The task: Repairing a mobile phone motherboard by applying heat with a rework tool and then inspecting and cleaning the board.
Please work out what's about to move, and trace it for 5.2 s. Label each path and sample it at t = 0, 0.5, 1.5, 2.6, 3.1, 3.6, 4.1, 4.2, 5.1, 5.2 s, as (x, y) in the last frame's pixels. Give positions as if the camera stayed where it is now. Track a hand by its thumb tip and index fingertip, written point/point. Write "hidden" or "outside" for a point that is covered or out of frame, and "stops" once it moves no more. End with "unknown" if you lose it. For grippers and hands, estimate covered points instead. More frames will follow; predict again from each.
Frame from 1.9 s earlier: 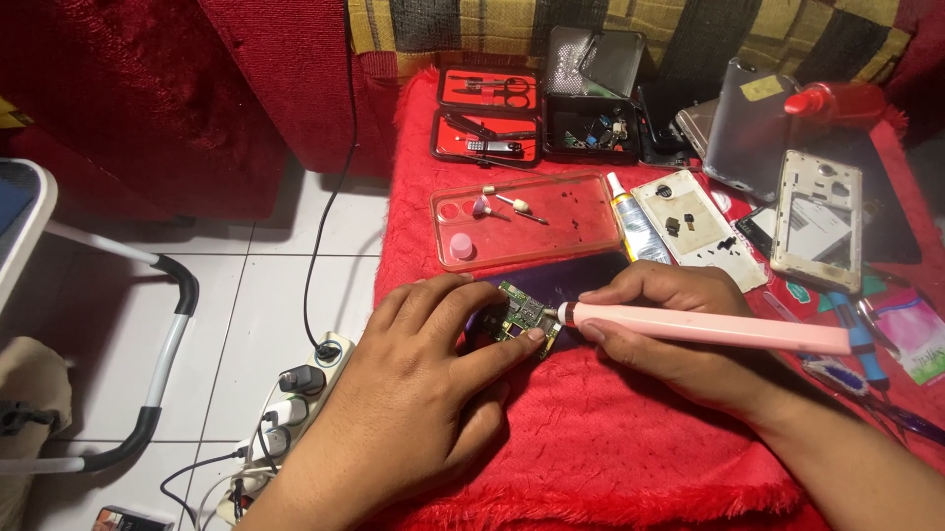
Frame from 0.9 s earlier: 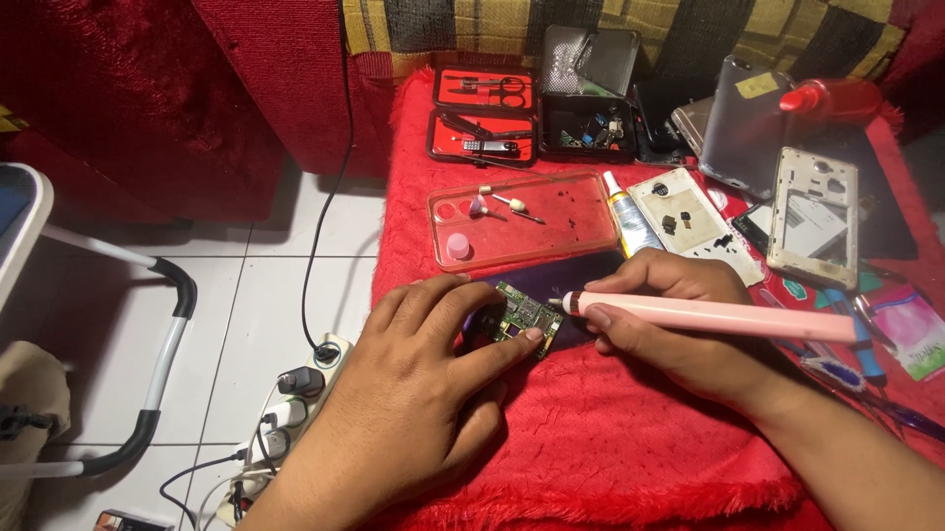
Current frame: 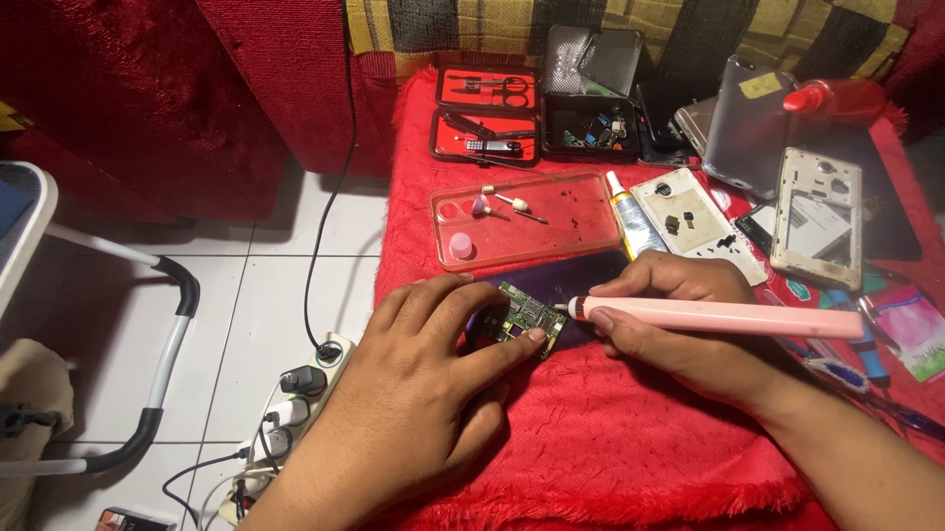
right hand: (614, 329)/(598, 308) (606, 334)/(593, 316) (606, 333)/(588, 314) (604, 334)/(580, 317) (601, 330)/(580, 309) (602, 330)/(580, 303) stops

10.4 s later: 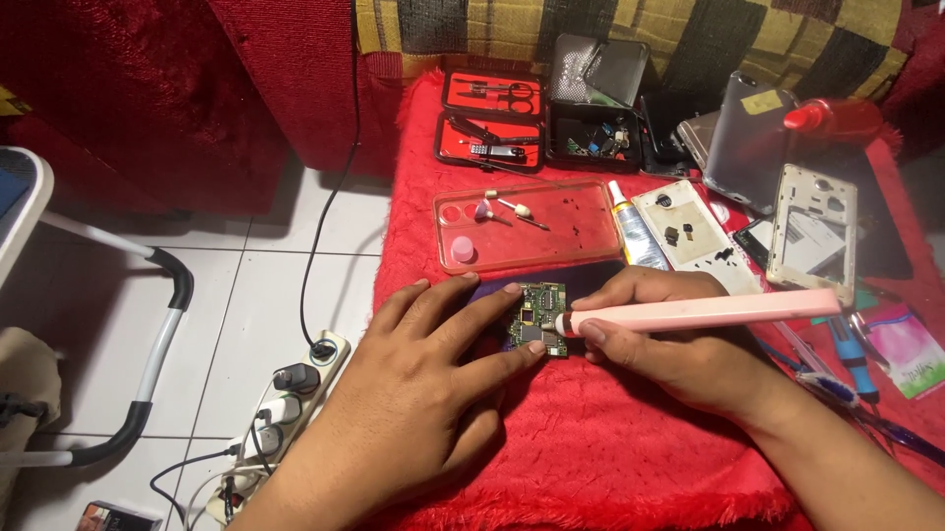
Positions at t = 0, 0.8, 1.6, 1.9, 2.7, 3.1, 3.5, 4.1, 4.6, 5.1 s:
pink pen-shaped rotary tool: (700, 313) (702, 311) (710, 307) (711, 306) (712, 305) (725, 294) stops
right hand: (599, 337)/(582, 320) (597, 331)/(580, 311) (605, 329)/(592, 313) (606, 329)/(588, 315) (603, 326)/(591, 311) (613, 316)/(611, 313) (610, 317)/(612, 317) (610, 319)/(612, 317) (613, 316)/(612, 310) (613, 320)/(612, 318)

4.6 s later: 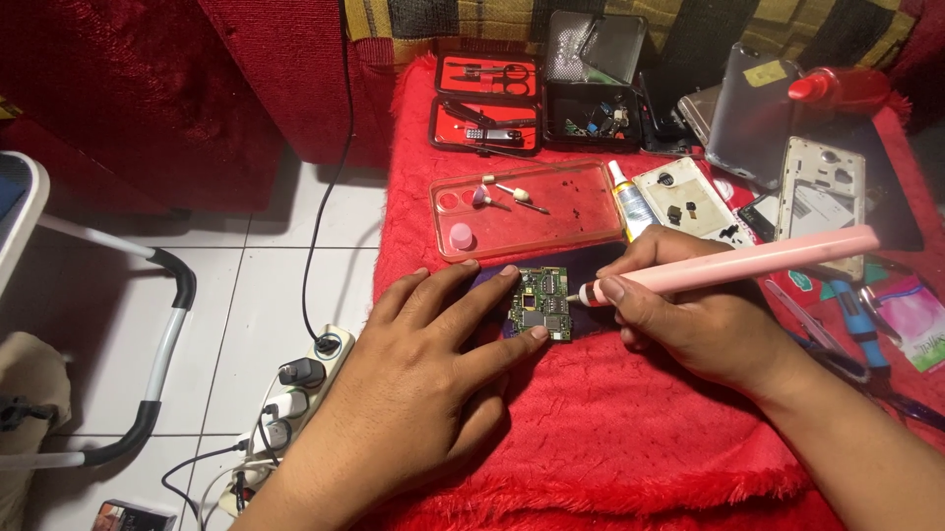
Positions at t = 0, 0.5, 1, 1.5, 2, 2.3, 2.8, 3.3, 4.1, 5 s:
pink pen-shaped rotary tool: (728, 267) (729, 270) (726, 272) (711, 278) (724, 304) (709, 306) (698, 307) (699, 304) (705, 300) (718, 299)
right hand: (613, 296)/(613, 291) (613, 300)/(613, 299) (615, 306)/(608, 299) (605, 311)/(592, 294) (618, 309)/(598, 258) (613, 323)/(590, 292) (605, 323)/(580, 290) (605, 313)/(583, 283) (610, 315)/(587, 285) (616, 315)/(597, 290)

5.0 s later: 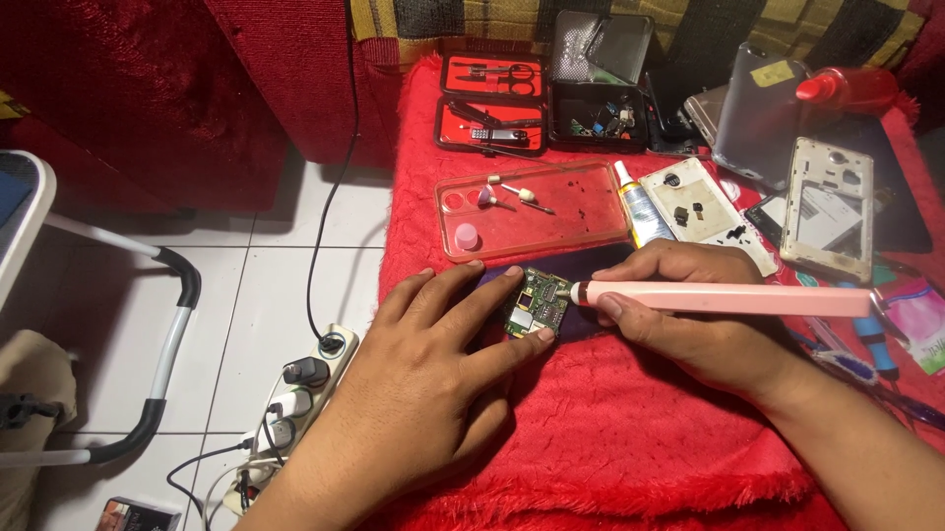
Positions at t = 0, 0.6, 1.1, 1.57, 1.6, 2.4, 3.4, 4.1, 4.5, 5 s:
pink pen-shaped rotary tool: (721, 298) (723, 334) (744, 424) (729, 381) (736, 384) (737, 430) (712, 448) (722, 336) (869, 336) (852, 307)
green phone motherboard: (539, 305) (534, 284) (600, 330) stops
blue and clear toothbrush: (908, 404) (908, 404) (908, 404) (914, 404) (910, 407) (827, 276) (898, 284) (889, 453) outside outside
left hand: (505, 399)/(539, 334) (516, 389)/(540, 285) (672, 280)/(720, 266) (773, 263)/(765, 209) (782, 264)/(788, 217) (828, 287)/(840, 298) (766, 257)/(778, 229) (700, 206)/(738, 204) (782, 242)/(813, 217) (566, 253)/(537, 227)
right hand: (619, 313)/(600, 289) (623, 320)/(658, 281) (729, 370)/(777, 381) outside outside (917, 309)/(882, 297) (920, 288)/(914, 283) (836, 422)/(845, 430) (836, 381)/(832, 349) (875, 333)/(866, 304)

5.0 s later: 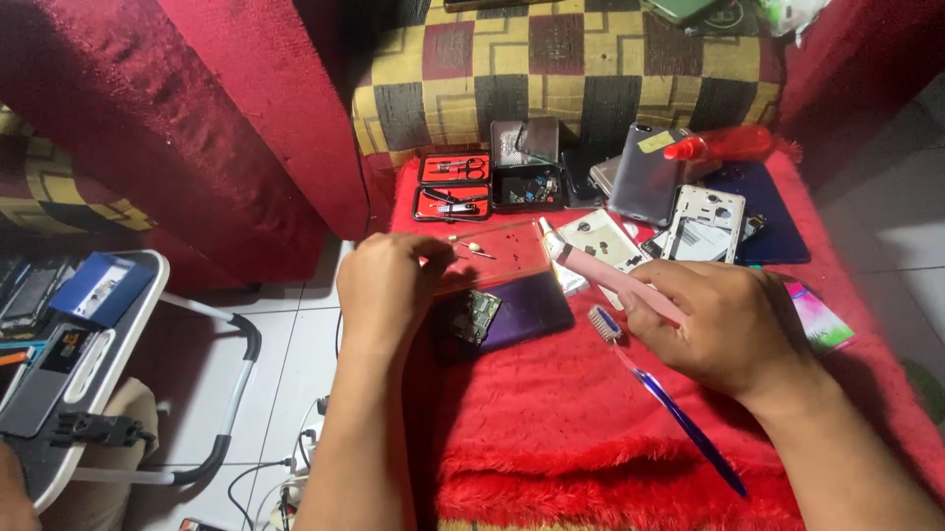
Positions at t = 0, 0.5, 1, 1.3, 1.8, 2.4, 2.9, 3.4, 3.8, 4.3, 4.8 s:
pink pen-shaped rotary tool: (623, 285) (710, 269) (678, 253) (667, 259) (630, 272) (597, 285) (477, 230) (485, 234) (474, 217) stops
green phone motherboard: (472, 316) (472, 316) (472, 316) (472, 316) (472, 316) (472, 316) (472, 316) (472, 316) (472, 316) (483, 301) (536, 252)
blue and clear toothbrush: (656, 389) (656, 389) (656, 389) (656, 389) (656, 389) (656, 389) (656, 389) (656, 389) (656, 389) (662, 387) (697, 372)
small translucent pink cap: hidden hidden hidden hidden (566, 261) (534, 266) hidden hidden hidden (422, 229) (422, 229)
left hand: (460, 269)/(440, 254) (539, 284)/(512, 269) (445, 287)/(423, 277) (441, 278)/(429, 277) (548, 269)/(565, 253) (545, 284)/(559, 257) (422, 239)/(423, 221) (431, 238)/(443, 220) (421, 234)/(431, 217) (478, 322)/(448, 305) (532, 260)/(521, 255)
right hand: (632, 299)/(637, 283) (751, 291)/(731, 288) (688, 274)/(685, 235) (684, 283)/(677, 250) (655, 296)/(650, 263) (631, 314)/(618, 271) (643, 271)/(669, 200) (618, 289)/(626, 275) (629, 283)/(636, 277) (579, 327)/(589, 306) (668, 380)/(655, 362)

